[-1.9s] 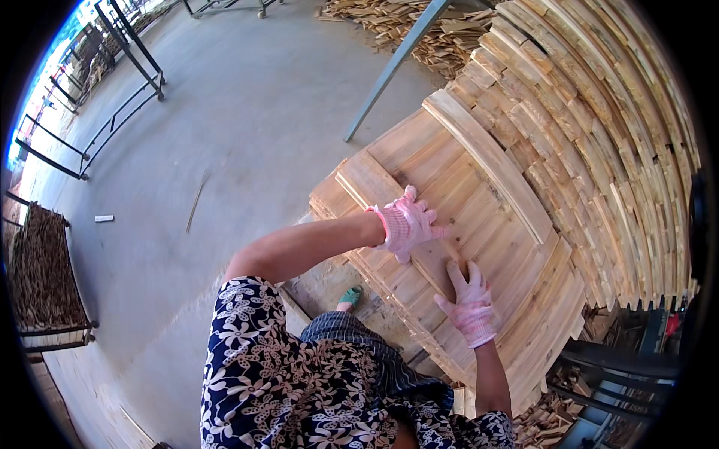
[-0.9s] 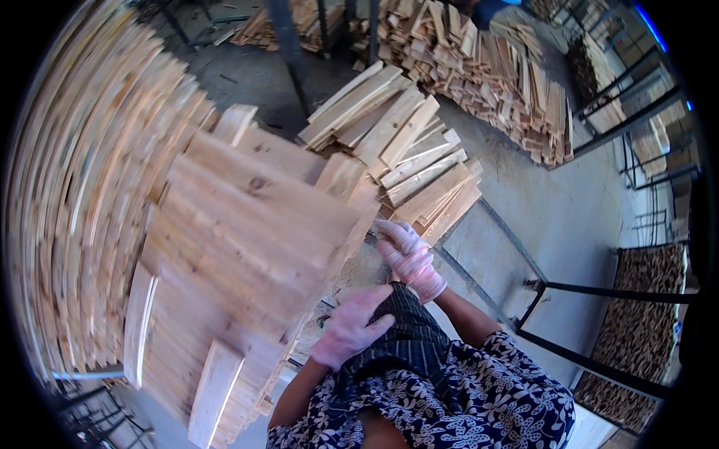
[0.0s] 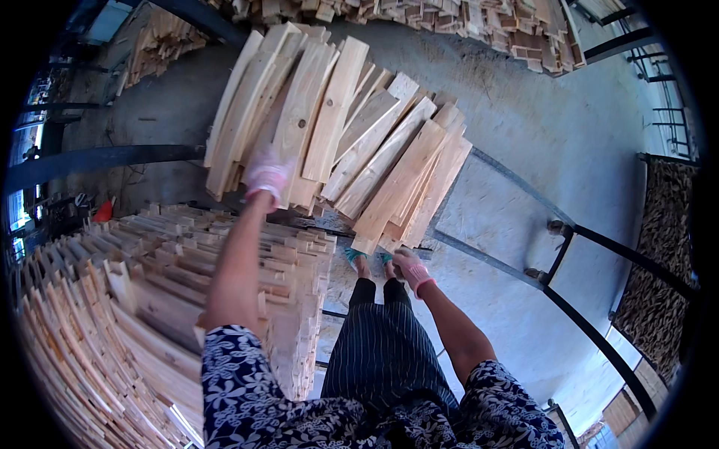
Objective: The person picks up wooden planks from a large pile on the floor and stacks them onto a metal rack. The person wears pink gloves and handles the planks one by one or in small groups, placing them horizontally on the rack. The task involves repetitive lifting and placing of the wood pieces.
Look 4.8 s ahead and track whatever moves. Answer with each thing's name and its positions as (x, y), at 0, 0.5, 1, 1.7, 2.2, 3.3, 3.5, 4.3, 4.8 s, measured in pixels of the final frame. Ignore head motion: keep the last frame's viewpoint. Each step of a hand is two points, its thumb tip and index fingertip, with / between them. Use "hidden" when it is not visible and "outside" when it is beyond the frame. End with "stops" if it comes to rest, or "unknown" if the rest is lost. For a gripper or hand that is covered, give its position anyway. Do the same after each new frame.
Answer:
wooden plank with dark knot: (301, 118) (301, 118) (301, 118) (330, 131) (376, 162) (267, 291) (200, 380) (222, 437) (213, 443)
tan wooden plank: (401, 183) (399, 178) (378, 154) (359, 126) hidden hidden hidden (209, 440) (202, 427)
left hand: (299, 157)/(277, 144) (276, 143)/(254, 141) (280, 145)/(260, 145) (327, 163)/(331, 165) (377, 190)/(393, 195) (335, 360)/(317, 292) (270, 430)/(251, 379) outside (243, 439)/(235, 442)
right hand: (394, 254)/(395, 250) (387, 196)/(399, 204) (371, 188)/(378, 181) (366, 163)/(355, 166) (427, 188)/(417, 187) (319, 314)/(292, 290) (210, 392)/(211, 366) (219, 436)/(190, 419) (215, 422)/(181, 400)

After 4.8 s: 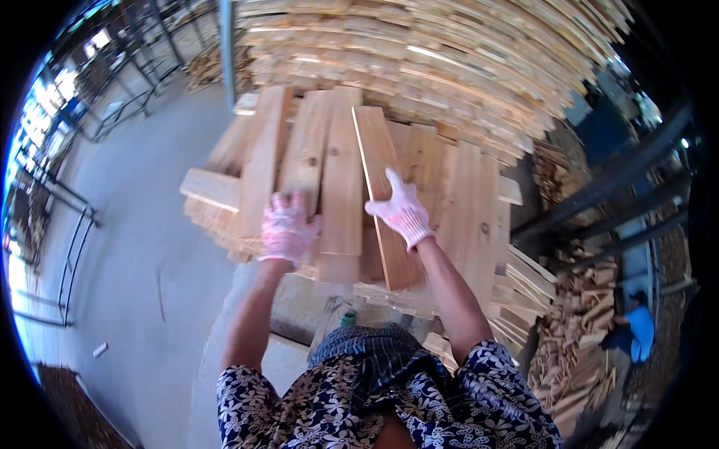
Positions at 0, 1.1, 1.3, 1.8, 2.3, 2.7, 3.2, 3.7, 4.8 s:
wooden plank with dark knot: (303, 163) (361, 182) (422, 215) (520, 243) (509, 231) (499, 218) (499, 218) (499, 218) hidden
tan wooden plank: (385, 196) (487, 236) stops
yellowish doubled wooden planks: (343, 174) (343, 174) (343, 174) (343, 174) (343, 174) (342, 197) (447, 212) (449, 206) (459, 167)
left hand: (314, 220)/(297, 199) (377, 225)/(352, 186) (423, 271)/(404, 235) (288, 201)/(263, 173) (263, 179)/(239, 163) (304, 207)/(278, 186) (316, 194)/(294, 167) (311, 187)/(301, 157) (313, 205)/(285, 174)
right hand: (370, 208)/(395, 172) (414, 213)/(415, 196) (430, 203)/(406, 207) (502, 256)/(525, 234) (492, 234)/(507, 219) (339, 170)/(366, 164) (446, 216)/(464, 194) (450, 251)/(472, 219) (445, 176)/(442, 148)

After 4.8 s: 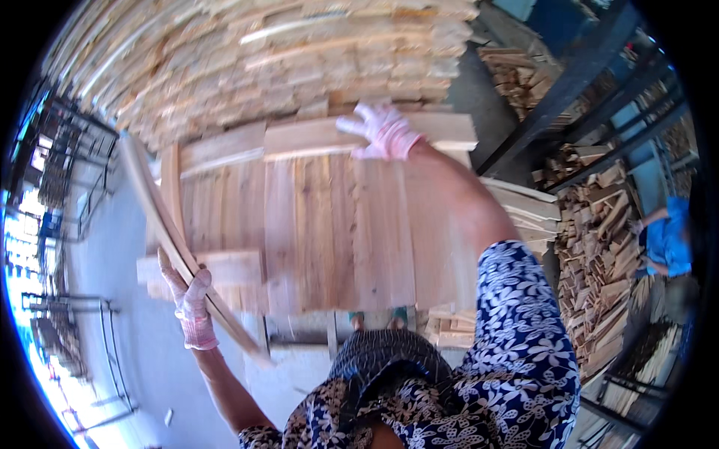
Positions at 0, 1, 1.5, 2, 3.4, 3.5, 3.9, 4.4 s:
wooden plank with dark knot: hidden (465, 221) (447, 233) (447, 233) hidden hidden hidden hidden
pinkish doubled wooden planks: (185, 258) (350, 334) (341, 339) (367, 268) (413, 275) stops
grey-grained wooden planks: hidden hidden hidden hidden (488, 304) (488, 304) (488, 304) (489, 319)
golden wooden planks: hidden hidden hidden hidden (498, 323) (498, 323) (483, 319) (489, 333)
left hand: (207, 275)/(182, 250) (350, 326)/(357, 319) (361, 333)/(360, 320) (416, 307)/(413, 276) (427, 341)/(421, 340) (436, 332)/(428, 332) (441, 279)/(425, 265) (449, 316)/(436, 308)
right hand: (358, 152)/(341, 122) (456, 190)/(473, 168) (432, 291)/(418, 243) (452, 282)/(428, 250) (475, 317)/(471, 312) (459, 335)/(454, 333) (461, 324)/(459, 335) (467, 334)/(463, 344)

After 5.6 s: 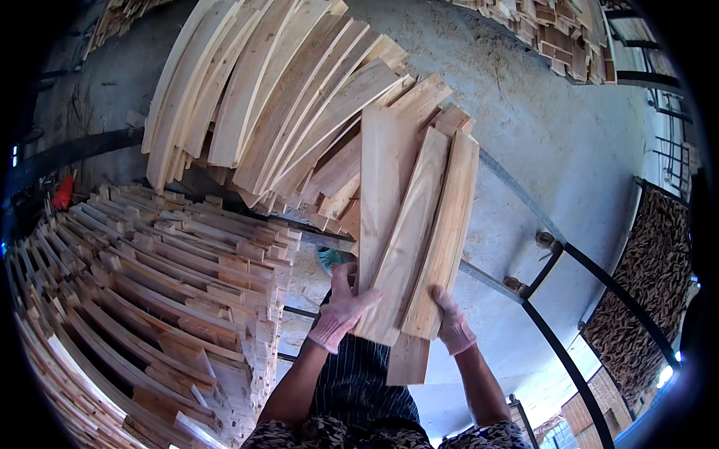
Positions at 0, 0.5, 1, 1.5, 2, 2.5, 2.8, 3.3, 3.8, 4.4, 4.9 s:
grey-grained wooden planks: (404, 236) (410, 265) (376, 289) (366, 346) hidden outside outside (119, 444) outside outside outside
golden wooden planks: (445, 236) (455, 254) (418, 258) (451, 303) hidden (101, 415) (101, 392) (96, 372) (126, 402) (175, 443) (179, 446)
light wooden plank: hidden hidden hidden hidden hidden hidden hidden hidden hidden outside (132, 432)
left hand: (378, 286)/(353, 260) (394, 309)/(366, 274) (370, 294)/(372, 285) (373, 364)/(340, 303) outside/(142, 448) outside/(149, 423) (127, 429)/(117, 414) (113, 417)/(99, 399) outside outside outside
right hand: (436, 287)/(422, 277) (457, 300)/(450, 278) (423, 290)/(416, 281) (457, 377)/(454, 319) outside (125, 429)/(85, 390) (114, 416)/(74, 367) (107, 394)/(68, 343) (122, 433)/(82, 395) (194, 446)/(165, 436) (160, 426)/(121, 417)

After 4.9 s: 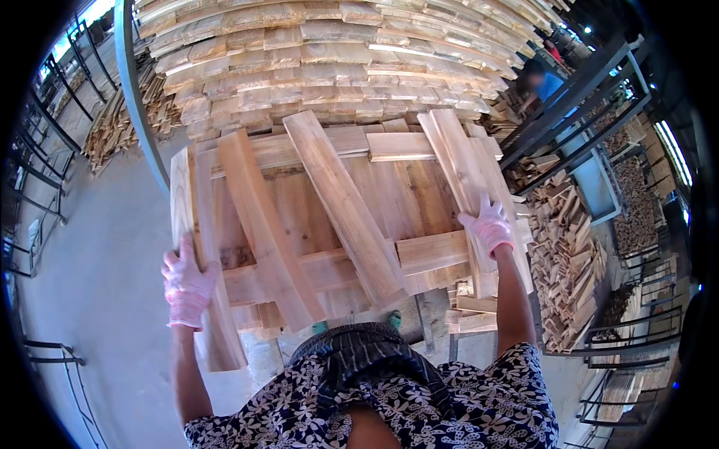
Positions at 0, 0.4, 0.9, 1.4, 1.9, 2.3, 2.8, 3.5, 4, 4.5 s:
orange-toned wooden plank: (265, 230) (265, 230) (273, 222) (284, 222) (236, 238) (232, 241) (224, 234) stops
grey-grained wooden planks: (200, 258) (195, 261) (197, 240) (202, 243) (196, 243) (197, 244) (189, 230) (186, 238) stops
golden wooden planks: (346, 208) (346, 208) (346, 208) (336, 198) (262, 227) stops
light wooden plank: (463, 185) (457, 181) (458, 192) (458, 192) (458, 192) (458, 192) (458, 192) (449, 194) (426, 197) (307, 212)
light wooden plank: (500, 202) (500, 202) (500, 202) (500, 202) (500, 202) (500, 202) (500, 202) (511, 189) (497, 204) (482, 202)
left hand: (213, 268)/(184, 236) (218, 264)/(191, 239) (219, 233)/(197, 205) (194, 203)/(187, 215) (194, 204)/(184, 213) (195, 211)/(186, 223) (184, 216)/(177, 209) (438, 200)/(428, 184) (430, 188)/(402, 174) (329, 222)/(297, 195)
right hand: (465, 217)/(489, 195) (457, 213)/(479, 186) (265, 261)/(281, 220) (343, 197)/(355, 182) (262, 222)/(290, 198) (266, 226)/(290, 199) (297, 223)/(300, 203) (493, 160)/(501, 147) (471, 182)/(483, 160) (479, 181)/(480, 173)

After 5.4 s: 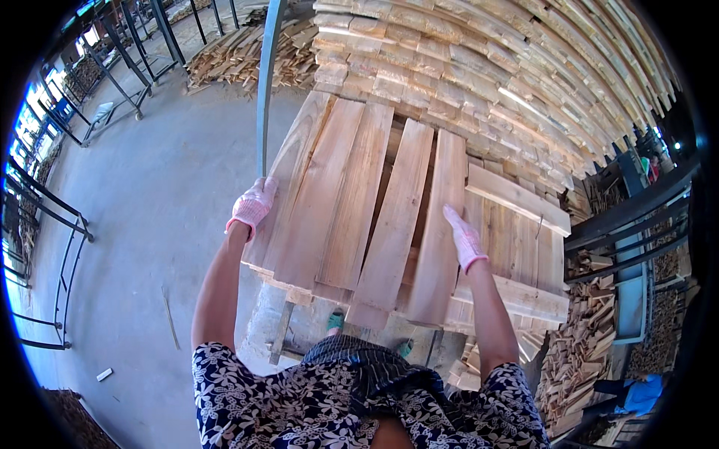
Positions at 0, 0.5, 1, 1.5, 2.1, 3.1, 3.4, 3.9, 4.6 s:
orange-toned wooden plank: (318, 193) (317, 194) (312, 191) (350, 185) (350, 185) hidden hidden hidden hidden
grey-grained wooden planks: (285, 180) (284, 183) (277, 177) (318, 152) (318, 152) hidden hidden hidden hidden
golden wooden planks: (358, 196) (353, 203) (347, 201) (383, 206) (383, 206) hidden hidden hidden hidden
light wooden plank: (394, 219) (383, 222) (378, 220) (410, 222) (410, 222) hidden hidden hidden hidden
light wooden plank: (440, 227) (420, 226) (414, 232) (435, 235) (435, 235) hidden hidden hidden hidden
left hand: (272, 189)/(269, 182) (274, 179)/(264, 172) (274, 177)/(255, 170) (312, 163)/(306, 142) (518, 383)/(521, 372) (508, 383)/(507, 375) (469, 376)/(466, 373) (449, 358)/(442, 356) (467, 379)/(475, 364)
right hand: (443, 208)/(452, 200) (398, 216)/(433, 190) (437, 214)/(447, 201) (440, 224)/(454, 210) (587, 355)/(591, 356) (558, 332)/(562, 320) (521, 349)/(525, 337) (447, 385)/(444, 384) (454, 381)/(446, 378)

